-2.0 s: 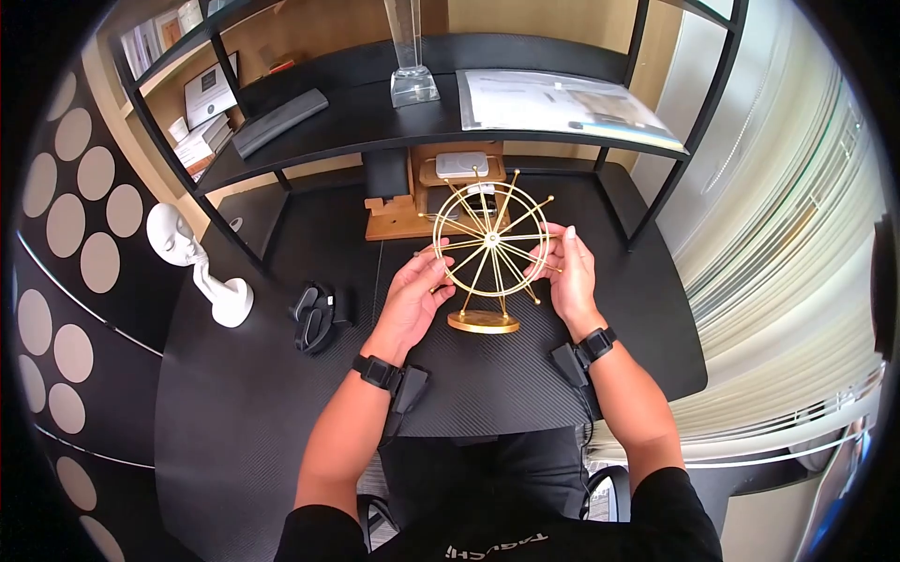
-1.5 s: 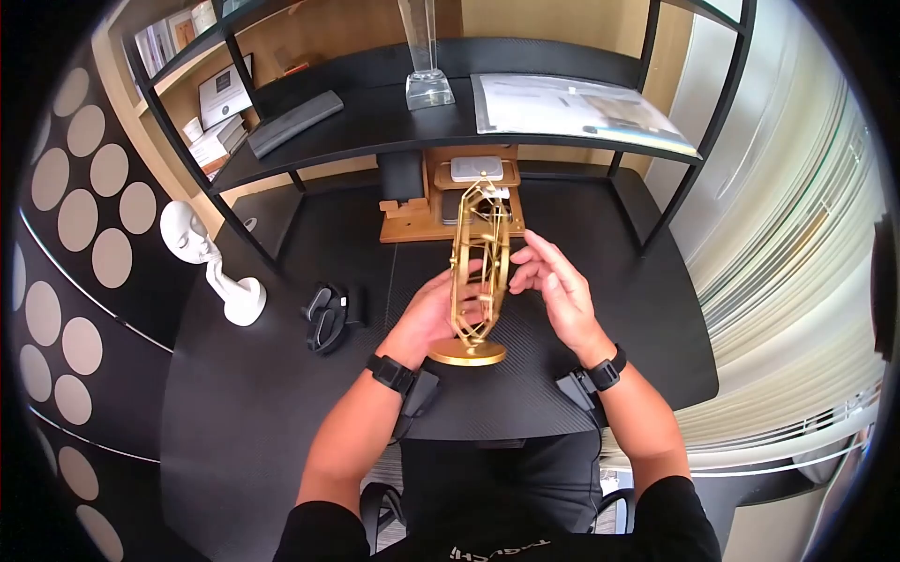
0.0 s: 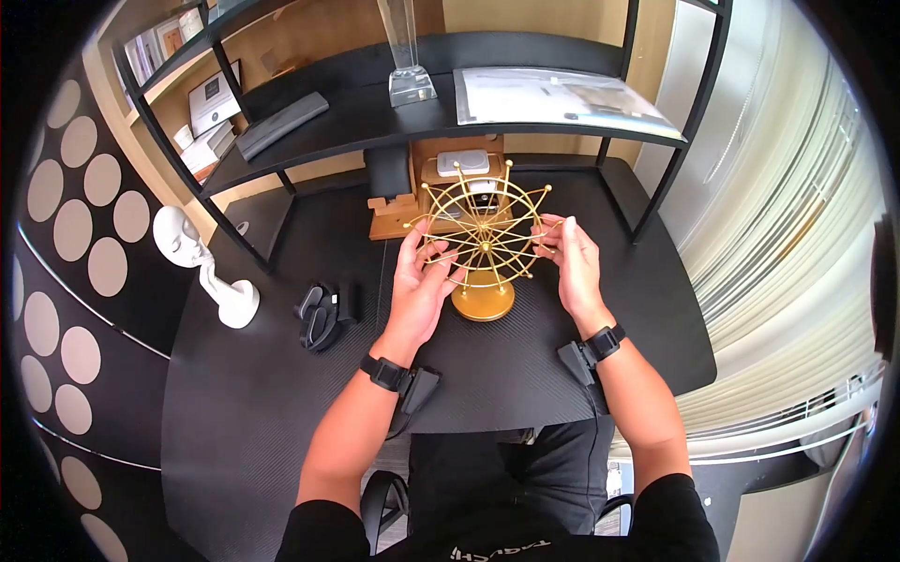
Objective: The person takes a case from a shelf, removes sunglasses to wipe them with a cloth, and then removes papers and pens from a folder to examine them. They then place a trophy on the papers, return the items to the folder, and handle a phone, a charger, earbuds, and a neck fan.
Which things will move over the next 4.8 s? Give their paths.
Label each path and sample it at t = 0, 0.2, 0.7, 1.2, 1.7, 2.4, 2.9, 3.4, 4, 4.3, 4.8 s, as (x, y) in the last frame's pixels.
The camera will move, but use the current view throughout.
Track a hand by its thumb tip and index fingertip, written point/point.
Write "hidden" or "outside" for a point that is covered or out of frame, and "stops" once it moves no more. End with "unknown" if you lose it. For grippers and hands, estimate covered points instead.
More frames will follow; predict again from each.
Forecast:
gold Ferris wheel ornament: (484, 242) (484, 241) (537, 229) (583, 176) stops
black foldable neck fan: (319, 316) (319, 316) (319, 316) (319, 316) (319, 316) (347, 304) (369, 294) (500, 279) (469, 273) (488, 283) (479, 255)
left hand: (446, 260)/(426, 224) (449, 263)/(428, 222) (453, 269)/(436, 229) (448, 269)/(445, 243) (448, 270)/(446, 251) (363, 315)/(332, 268) (391, 321)/(372, 274) (492, 317)/(490, 256) (475, 301)/(466, 249) (492, 312)/(489, 248) (477, 279)/(475, 258)
right hand: (564, 220)/(541, 217) (546, 232)/(547, 208) (577, 248)/(580, 214) (607, 178)/(621, 160) (602, 196)/(627, 164) (517, 252)/(514, 247) (514, 257)/(511, 254) (510, 284)/(510, 253) (533, 258)/(537, 232) (508, 258)/(504, 250) (503, 269)/(499, 238)

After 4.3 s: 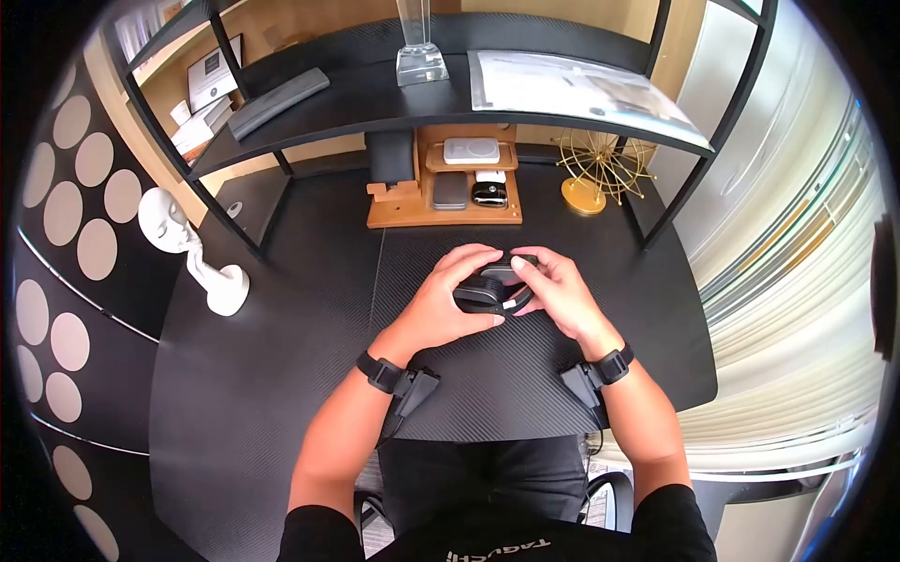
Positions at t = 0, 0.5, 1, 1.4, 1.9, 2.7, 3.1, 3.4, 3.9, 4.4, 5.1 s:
black foldable neck fan: (494, 287) (485, 256) (495, 259) (501, 300) (505, 278) (488, 269) (505, 265) (500, 284) (510, 283) (508, 290) (506, 300)
left hand: (496, 318)/(497, 249) (483, 282)/(481, 258) (462, 260)/(471, 248) (476, 298)/(493, 269) (468, 294)/(479, 265) (455, 285)/(461, 267) (466, 271)/(474, 248) (455, 261)/(464, 230) (461, 283)/(467, 226) (470, 286)/(480, 244) (473, 295)/(487, 252)
right hand: (517, 260)/(512, 250) (511, 273)/(508, 238) (544, 244)/(530, 236) (513, 274)/(499, 260) (535, 279)/(529, 234) (515, 298)/(512, 250) (535, 262)/(533, 226) (545, 241)/(526, 229) (553, 232)/(530, 248) (522, 261)/(520, 241) (515, 275)/(517, 245)

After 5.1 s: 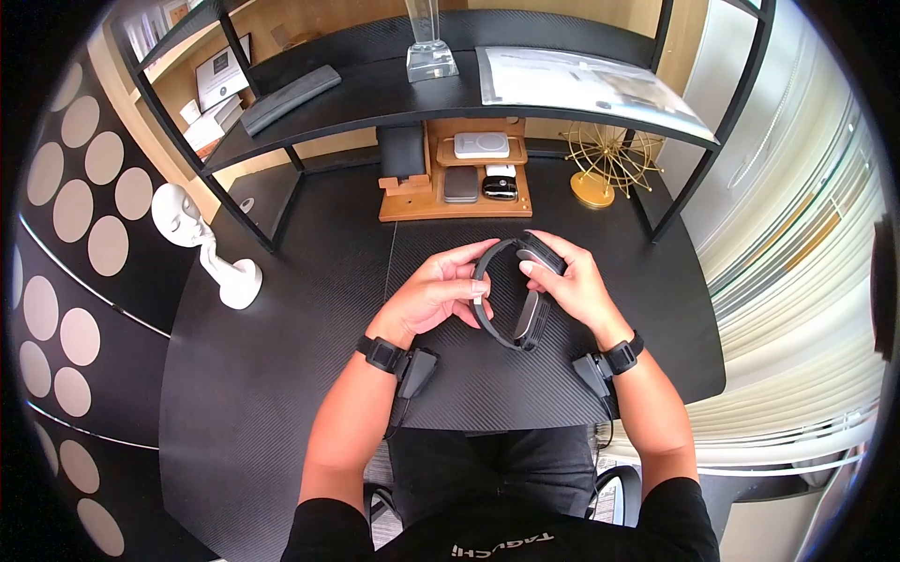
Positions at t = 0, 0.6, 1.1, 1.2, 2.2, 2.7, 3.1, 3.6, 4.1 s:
black foldable neck fan: (516, 289) (496, 247) (500, 247) (499, 249) (519, 281) (511, 293) (518, 286) (517, 271) (506, 260)
left hand: (485, 284)/(497, 242) (457, 248)/(459, 211) (465, 249)/(464, 214) (467, 249)/(471, 219) (489, 277)/(504, 267) (492, 284)/(507, 270) (489, 286)/(504, 267) (484, 291)/(499, 248) (467, 274)/(483, 234)
right hand: (526, 265)/(527, 236) (546, 242)/(536, 233) (541, 248)/(534, 236) (534, 257)/(530, 229) (547, 237)/(522, 247) (531, 251)/(516, 235) (547, 236)/(529, 233) (539, 253)/(537, 218) (536, 263)/(536, 218)

